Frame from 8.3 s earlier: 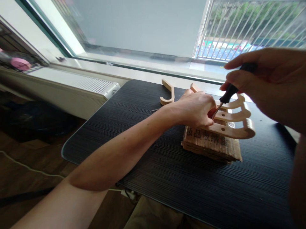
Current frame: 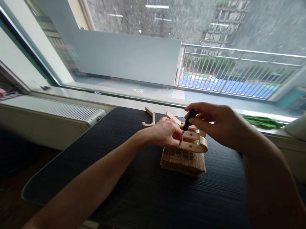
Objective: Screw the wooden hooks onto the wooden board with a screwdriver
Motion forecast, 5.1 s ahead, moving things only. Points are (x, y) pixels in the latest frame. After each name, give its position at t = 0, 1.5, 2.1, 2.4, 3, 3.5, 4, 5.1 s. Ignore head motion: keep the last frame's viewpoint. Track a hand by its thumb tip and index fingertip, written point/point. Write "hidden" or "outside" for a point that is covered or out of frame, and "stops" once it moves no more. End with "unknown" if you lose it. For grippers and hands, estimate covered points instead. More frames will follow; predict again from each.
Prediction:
black-handled screwdriver: (187, 123) (191, 121) (195, 119) (194, 118) (194, 119) (194, 119) (196, 119) (193, 121)
left hand: (179, 142)/(182, 144) (184, 140)/(184, 143) (186, 141)/(183, 143) (185, 140)/(184, 143) stops
right hand: (192, 120)/(184, 111) (197, 116)/(185, 107) (201, 115)/(188, 106) (201, 113)/(186, 105) (199, 114)/(188, 105) (200, 112)/(188, 107) (201, 112)/(189, 109) (196, 114)/(187, 107)

